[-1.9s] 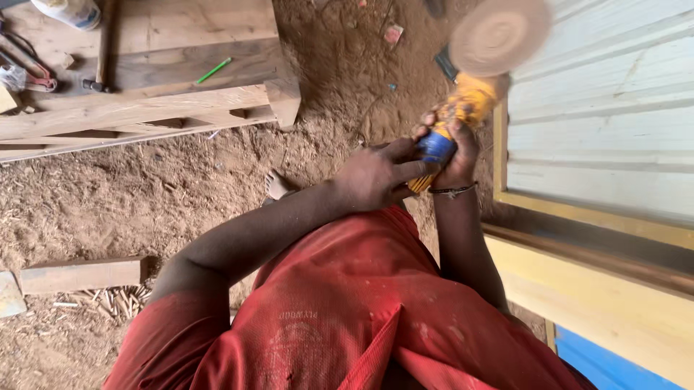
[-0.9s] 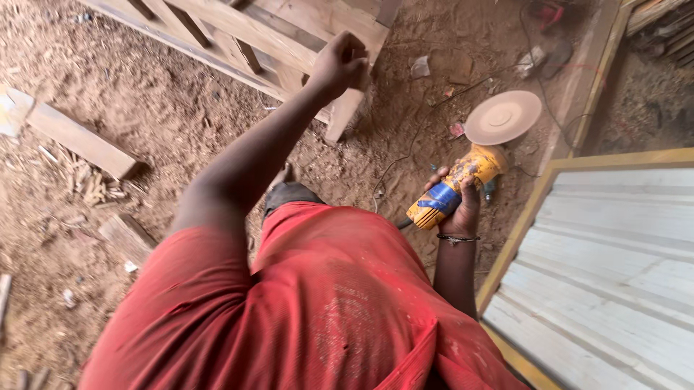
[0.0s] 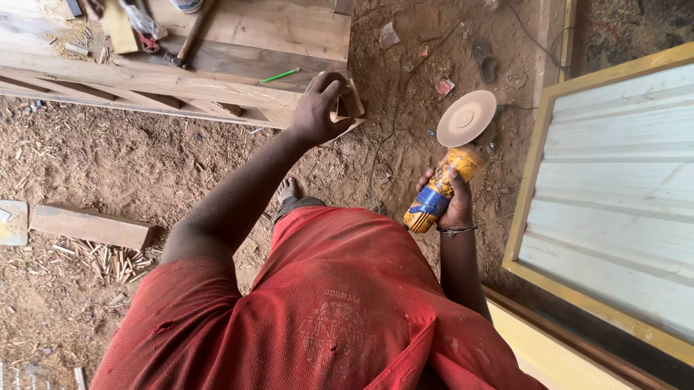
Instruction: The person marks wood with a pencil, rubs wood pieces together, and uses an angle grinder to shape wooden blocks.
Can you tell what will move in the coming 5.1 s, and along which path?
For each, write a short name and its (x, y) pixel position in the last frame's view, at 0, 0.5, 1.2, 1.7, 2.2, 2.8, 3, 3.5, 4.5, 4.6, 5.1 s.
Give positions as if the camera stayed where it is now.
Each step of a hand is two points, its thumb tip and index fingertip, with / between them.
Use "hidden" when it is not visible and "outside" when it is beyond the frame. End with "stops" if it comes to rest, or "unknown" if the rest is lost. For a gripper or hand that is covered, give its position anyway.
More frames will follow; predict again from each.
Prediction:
yellow and blue angle grinder: (449, 177) (425, 165) (395, 165) (394, 175) (394, 173) (395, 161) (392, 168) (393, 167) (388, 188) (387, 184) (391, 164)
small wooden block: (350, 102) (369, 104) stops
left hand: (353, 120)/(347, 88) (363, 123)/(365, 98) stops
right hand: (454, 171)/(441, 163) (422, 162)/(427, 139) (387, 163)/(401, 137) (386, 172)/(395, 152) (386, 171)/(400, 145) (386, 160)/(399, 140) (384, 163)/(396, 143) (384, 164)/(396, 146) (379, 185)/(392, 166) (379, 182)/(392, 163) (382, 160)/(396, 143)

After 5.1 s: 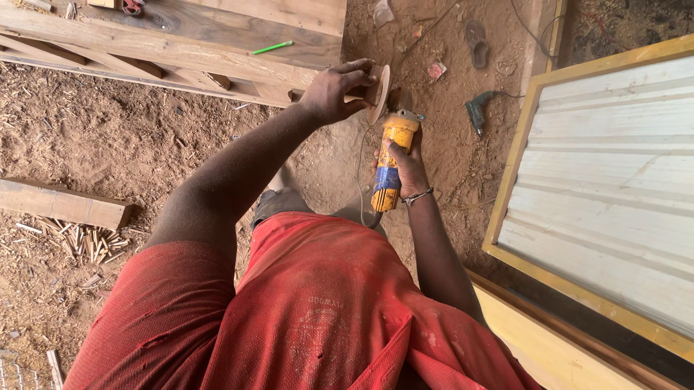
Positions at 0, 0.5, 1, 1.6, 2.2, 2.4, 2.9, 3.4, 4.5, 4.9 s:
yellow and blue angle grinder: (395, 146) (393, 160) (389, 175) (396, 149) (392, 156) (392, 163) (389, 170) (396, 146) (390, 173) (391, 160)
right hand: (388, 143)/(400, 125) (385, 157)/(396, 138) (381, 173)/(396, 152) (387, 144)/(401, 126) (385, 153)/(397, 135) (383, 161)/(397, 141) (381, 169)/(397, 147) (388, 142)/(400, 126) (381, 172)/(397, 151) (383, 158)/(397, 139)

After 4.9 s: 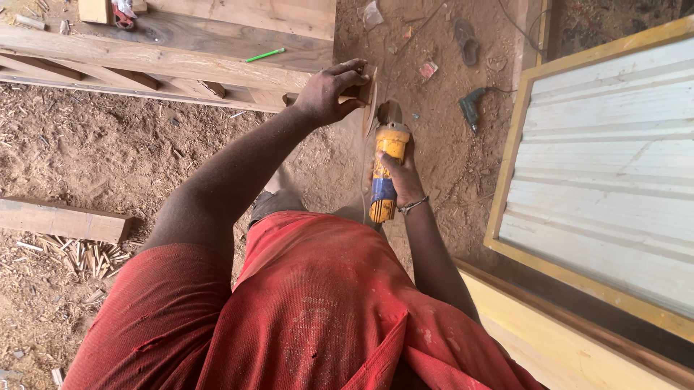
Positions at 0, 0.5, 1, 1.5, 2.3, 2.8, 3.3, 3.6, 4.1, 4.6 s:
yellow and blue angle grinder: (388, 156) (393, 141) (388, 165) (389, 150) (394, 136) (420, 165) (417, 163) (412, 160) (404, 158) (397, 157)
small wooden block: (367, 85) (367, 85) (367, 84) (367, 83) (367, 80) (343, 79) (361, 88) (370, 75) stops
left hand: (362, 107)/(365, 80) (365, 106)/(365, 79) (363, 106)/(364, 80) (363, 107)/(365, 80) (361, 102)/(363, 78) (348, 100)/(343, 53) (361, 81)/(365, 74) (372, 75)/(372, 70) (371, 84)/(369, 78) (373, 86)/(369, 75)
right hand: (380, 154)/(393, 135) (384, 138)/(400, 116) (379, 163)/(394, 141) (381, 148)/(397, 126) (386, 137)/(403, 112) (413, 162)/(421, 146) (409, 161)/(418, 139) (406, 158)/(416, 131) (396, 156)/(416, 123) (391, 155)/(408, 126)

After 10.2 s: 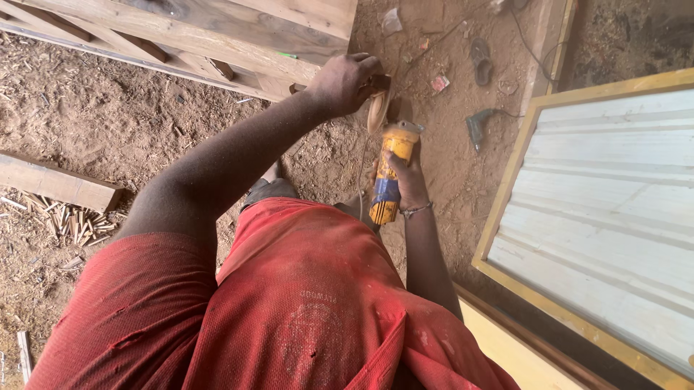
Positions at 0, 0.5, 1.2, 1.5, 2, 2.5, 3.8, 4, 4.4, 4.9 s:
yellow and blue angle grinder: (395, 157) (388, 162) (420, 172) (454, 171) (478, 176) (478, 174) (473, 178) (472, 177) (481, 170) (497, 162)
small wooden block: (378, 82) (380, 84) (374, 92) (393, 103) (429, 122) (427, 125) (441, 115) (442, 117) (420, 184) hidden
left hand: (384, 89)/(380, 75) (386, 88)/(377, 77) (362, 82)/(368, 75) (368, 93)/(382, 85) (402, 122)/(418, 113) (399, 126)/(417, 114) (414, 112)/(435, 107) (416, 111)/(438, 104) (433, 169)/(450, 161) (448, 226)/(476, 208)
right hand: (387, 153)/(401, 131) (382, 156)/(393, 135) (421, 169)/(422, 152) (459, 166)/(447, 158) (484, 174)/(472, 161) (484, 174)/(470, 163) (479, 179)/(465, 167) (478, 177)/(464, 165) (492, 168)/(477, 155) (509, 156)/(504, 135)

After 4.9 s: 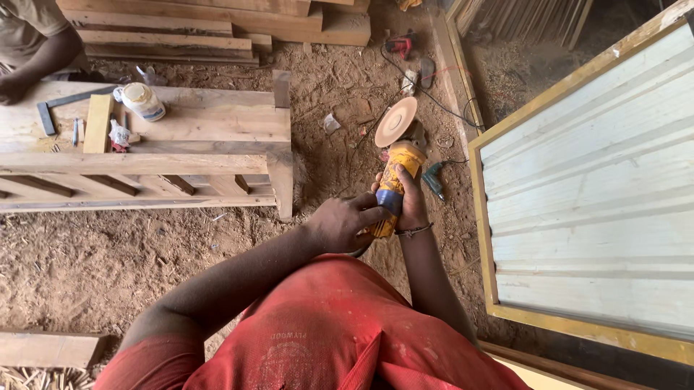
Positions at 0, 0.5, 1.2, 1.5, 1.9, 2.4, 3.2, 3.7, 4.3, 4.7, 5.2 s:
yellow and blue angle grinder: (398, 177) (395, 175) (384, 235) (384, 234) (386, 231) (386, 232) (386, 233) (386, 234) (387, 238) stops
small wooden block: hidden hidden (305, 146) (319, 144) (326, 142) (331, 139) (323, 118) (321, 124) (303, 130) (280, 159) (272, 156)
left hand: (372, 239)/(387, 214) (365, 234)/(378, 209) (293, 139)/(312, 136) (305, 135)/(325, 136) (309, 135)/(329, 131) (326, 146)/(327, 119) (323, 126)/(323, 106) (322, 131)/(322, 110) (290, 137)/(287, 119) (278, 175)/(270, 160) (268, 170)/(278, 135)
right hand: (401, 167)/(396, 156) (398, 166)/(392, 162) (393, 222)/(381, 225) (395, 220)/(377, 225) (395, 218)/(377, 223) (396, 217)/(379, 224) (396, 218)/(383, 221) (396, 220)/(380, 225) (396, 222)/(379, 228) (397, 221)/(384, 223) (398, 227)/(386, 232)

